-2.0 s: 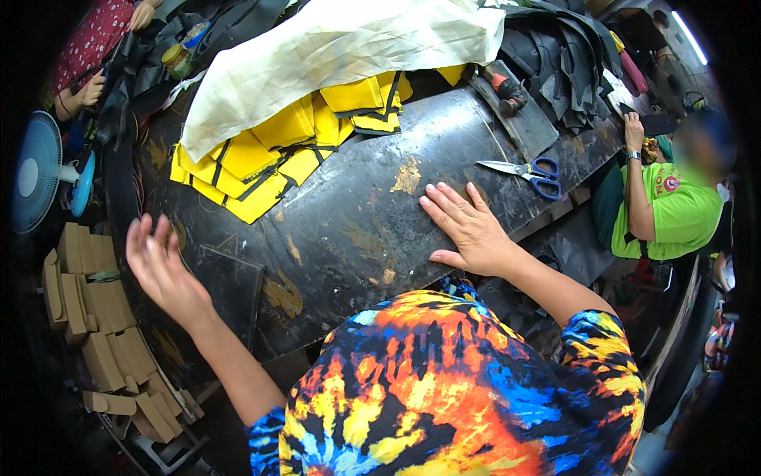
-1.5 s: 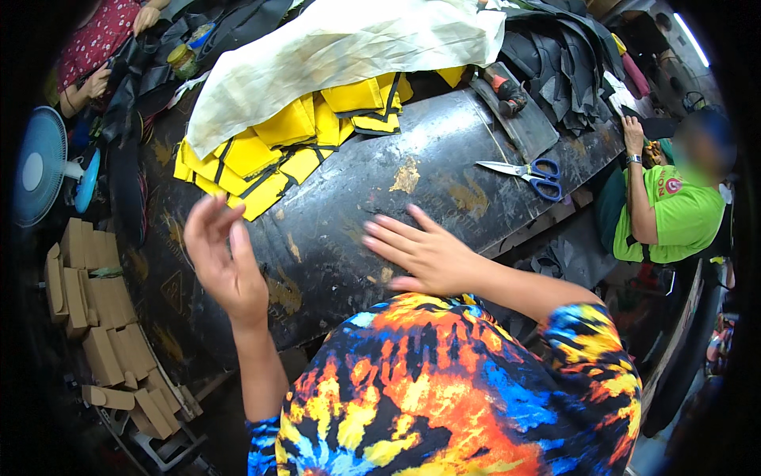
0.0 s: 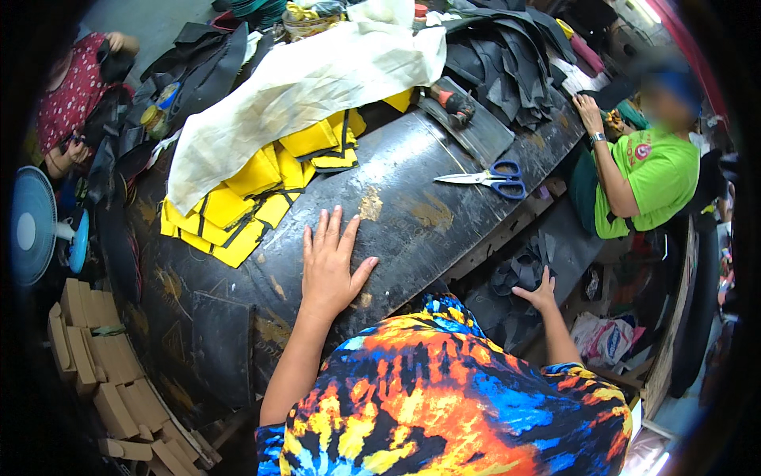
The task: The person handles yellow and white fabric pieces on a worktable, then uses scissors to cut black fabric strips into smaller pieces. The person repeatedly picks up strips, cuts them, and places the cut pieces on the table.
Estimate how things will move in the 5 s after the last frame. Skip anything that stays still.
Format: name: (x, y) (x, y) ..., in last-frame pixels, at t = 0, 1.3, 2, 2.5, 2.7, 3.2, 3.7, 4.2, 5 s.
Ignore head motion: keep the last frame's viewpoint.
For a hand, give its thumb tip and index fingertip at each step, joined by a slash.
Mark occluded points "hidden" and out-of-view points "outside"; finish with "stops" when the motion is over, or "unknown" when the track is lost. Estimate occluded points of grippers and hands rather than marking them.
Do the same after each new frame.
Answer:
blue-handled scissors: (485, 178) (485, 178) (485, 178) (485, 178) (485, 178) (485, 178) (485, 178) (493, 181) (535, 198)
tangled bundle of black strips: (514, 289) (485, 75) (408, 157) stops
black fabric strip: hidden hidden hidden hidden hidden hidden (349, 171) (244, 239) (263, 278)
left hand: (374, 259)/(354, 217) (420, 238)/(376, 157) (277, 227)/(285, 244) (284, 274)/(275, 255) (267, 270)/(258, 251) (276, 272)/(264, 256) (341, 184)/(323, 162) (257, 243)/(237, 198) (248, 256)/(237, 234)
right hand: (515, 293)/(550, 265) (563, 36)/(543, 19) (513, 183)/(521, 173) (425, 296)/(407, 255) (374, 306)/(349, 256) (422, 293)/(404, 259) (478, 220)/(477, 202) (522, 190)/(512, 169) (519, 237)/(527, 225)

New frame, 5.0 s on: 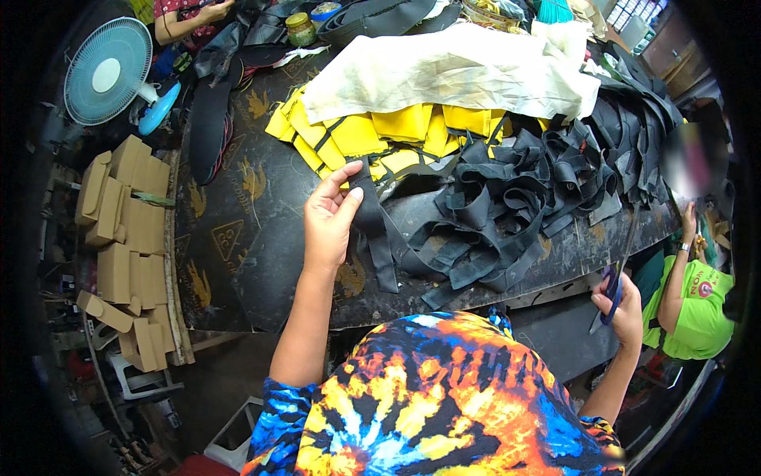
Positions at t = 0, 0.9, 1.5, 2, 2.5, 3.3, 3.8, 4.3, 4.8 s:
blue-handled scissors: (620, 269) (403, 226) (439, 255) (399, 253) (449, 230) (503, 218) (487, 234) (427, 270) (416, 255)
black fabric strip: (371, 220) (364, 213) (340, 197) (327, 191) (231, 157) (275, 223) stops
black fabric strip: hidden hidden hidden hidden hidden hidden (423, 209) (340, 181) (315, 203)
left hand: (360, 192)/(357, 167) (357, 203)/(345, 174) (343, 200)/(329, 166) (337, 202)/(311, 160) (226, 163)/(203, 125) (311, 260)/(307, 253) (428, 228)/(420, 213) (345, 186)/(336, 163) (306, 196)/(289, 174)
right hand: (591, 296)/(601, 289) (409, 231)/(400, 262) (458, 263)/(443, 299) (409, 256)/(400, 297) (462, 238)/(447, 273) (514, 227)/(489, 257) (494, 247)/(478, 272) (446, 279)/(435, 318) (416, 277)/(424, 299)

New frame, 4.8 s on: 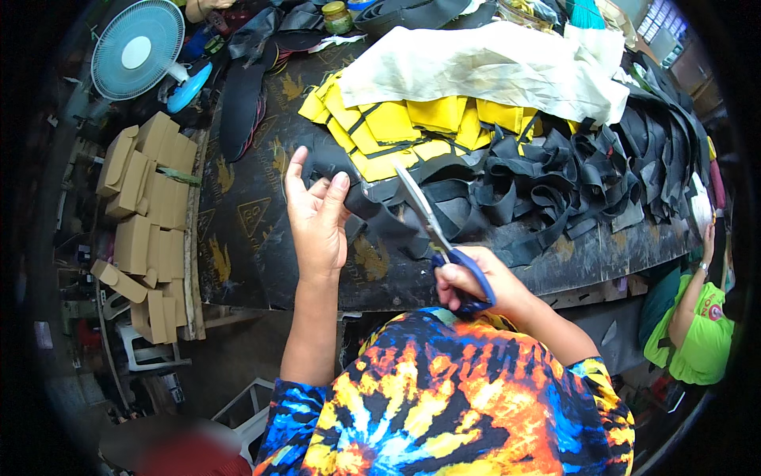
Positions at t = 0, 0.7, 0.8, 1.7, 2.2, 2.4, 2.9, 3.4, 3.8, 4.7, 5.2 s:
blue-handled scissors: (441, 243) (490, 224) (496, 223) (516, 222) (480, 250) (488, 264) (448, 261) (446, 256) (449, 266) (440, 253) (489, 229)
black fabric strip: (345, 184) (347, 187) (331, 178) (300, 207) stops
black fabric strip: hidden hidden hidden (430, 254) (430, 208) (403, 184) (377, 189) (369, 191) (360, 189) (365, 195) (270, 156)
left hand: (337, 176)/(321, 154) (330, 186)/(343, 162) (306, 177)/(324, 145) (315, 243)/(306, 228) (433, 227)/(432, 213) (414, 203)/(410, 186) (383, 202)/(377, 184) (371, 203)/(371, 191) (363, 199)/(363, 188) (373, 200)/(370, 186) (272, 180)/(268, 155)
right hand: (440, 265)/(445, 288) (494, 252)/(479, 266) (498, 251)/(484, 265) (514, 249)/(501, 262) (480, 270)/(480, 288) (487, 289)/(488, 300) (466, 274)/(463, 304) (458, 272)/(455, 298) (461, 290)/(459, 305) (443, 275)/(448, 299) (496, 253)/(484, 276)

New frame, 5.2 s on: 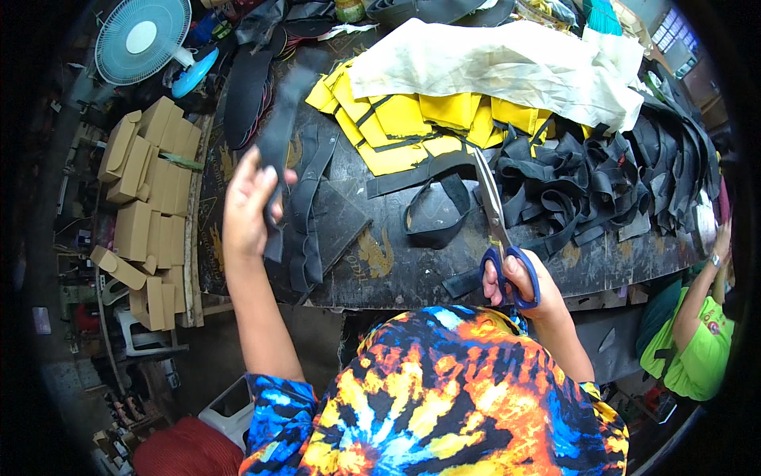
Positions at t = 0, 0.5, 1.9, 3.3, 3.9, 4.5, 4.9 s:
blue-handled scissors: (498, 231) (524, 230) (423, 218) (538, 241) (460, 246) (471, 240) (528, 226)
black fabric strip: (276, 145) (313, 186) (313, 186) hidden hidden hidden hidden
black fabric strip: (436, 232) (436, 232) (442, 267) (308, 204) (308, 204) hidden hidden
black fabric strip: (422, 174) (422, 174) (422, 174) (473, 168) (404, 169) (324, 186) (313, 207)
left hand: (276, 171)/(273, 144) (350, 225)/(343, 214) (437, 270)/(437, 246) (463, 177)/(454, 161) (395, 179)/(388, 184) (311, 181)/(304, 169) (304, 195)/(298, 178)
right hand: (504, 257)/(490, 279) (536, 251)/(506, 275) (439, 239)/(443, 217) (511, 276)/(518, 271) (471, 269)/(456, 286) (468, 262)/(469, 277) (534, 254)/(512, 266)

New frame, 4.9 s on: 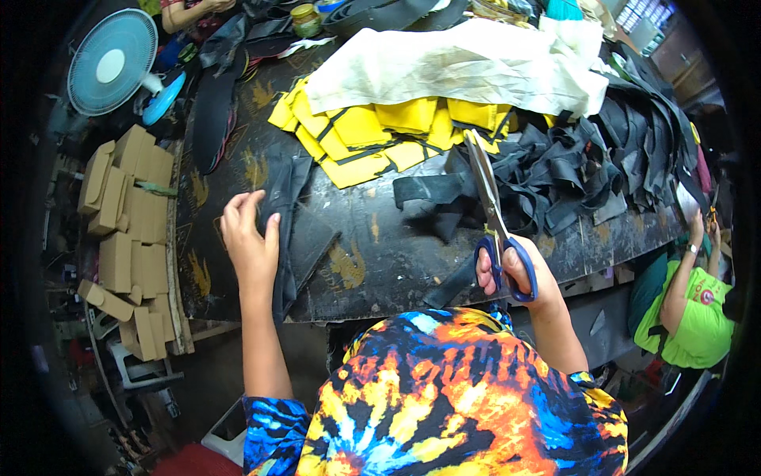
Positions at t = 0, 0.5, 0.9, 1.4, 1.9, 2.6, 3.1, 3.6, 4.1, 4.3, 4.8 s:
blue-handled scissors: (495, 223) (502, 223) (487, 231) (429, 236) (435, 232) (470, 234) (471, 235) (486, 230) (499, 225) (502, 222) (455, 249)
black fabric strip: (430, 189) (450, 181) (416, 150) (373, 193) (359, 193) (261, 225) (281, 222) stops
black fabric strip: hidden hidden hidden hidden hidden (414, 192) (414, 192) (414, 192) (414, 192) (460, 178) (374, 174)
left hand: (273, 214)/(265, 198) (451, 211)/(445, 165) (405, 159)/(402, 153) (367, 182)/(354, 169) (349, 180)/(335, 173) (253, 198)/(250, 185) (272, 212)/(264, 187) (269, 186)/(269, 162) (365, 208)/(370, 185) (463, 197)/(465, 168) (371, 157)/(375, 149)
right hand: (503, 250)/(483, 263) (512, 248)/(483, 262) (488, 258)/(474, 268) (433, 256)/(421, 276) (432, 259)/(430, 274) (479, 258)/(463, 271) (481, 260)/(464, 271) (498, 256)/(474, 267) (509, 242)/(482, 264) (513, 240)/(484, 260) (465, 270)/(454, 289)

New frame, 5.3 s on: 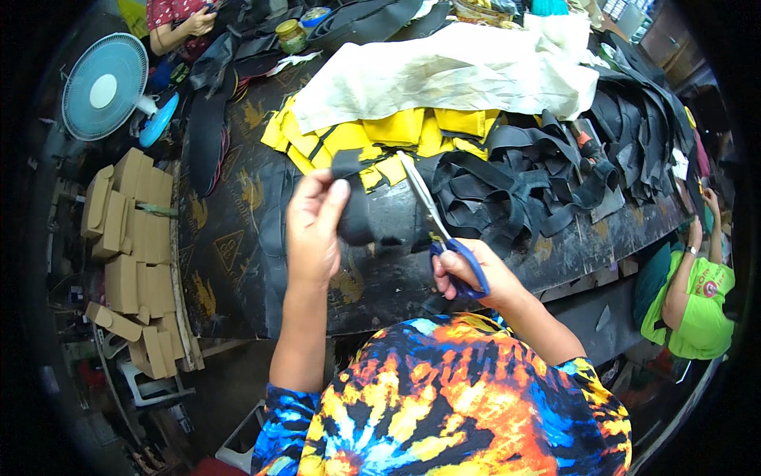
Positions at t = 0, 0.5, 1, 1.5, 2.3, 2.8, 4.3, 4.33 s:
blue-handled scissors: (441, 236) (495, 216) (509, 218) (523, 224) (423, 261) (401, 242) (487, 243) (485, 243)
black fabric strip: (354, 214) (280, 224) (277, 223) (277, 223) (277, 223) (277, 223) hidden hidden
black fabric strip: hidden hidden hidden (468, 186) (342, 202) (345, 222) (283, 229) (283, 229)
left hand: (337, 184)/(338, 170) (267, 213)/(254, 199) (437, 147)/(425, 141) (472, 188)/(461, 160) (340, 225)/(334, 181) (343, 243)/(329, 201) (406, 205)/(410, 191) (403, 207)/(408, 195)
right hand: (440, 250)/(437, 273) (510, 234)/(483, 257) (522, 236)/(492, 259) (531, 241)/(503, 259) (439, 284)/(432, 301) (401, 262)/(403, 286) (494, 264)/(480, 281) (491, 265)/(478, 282)

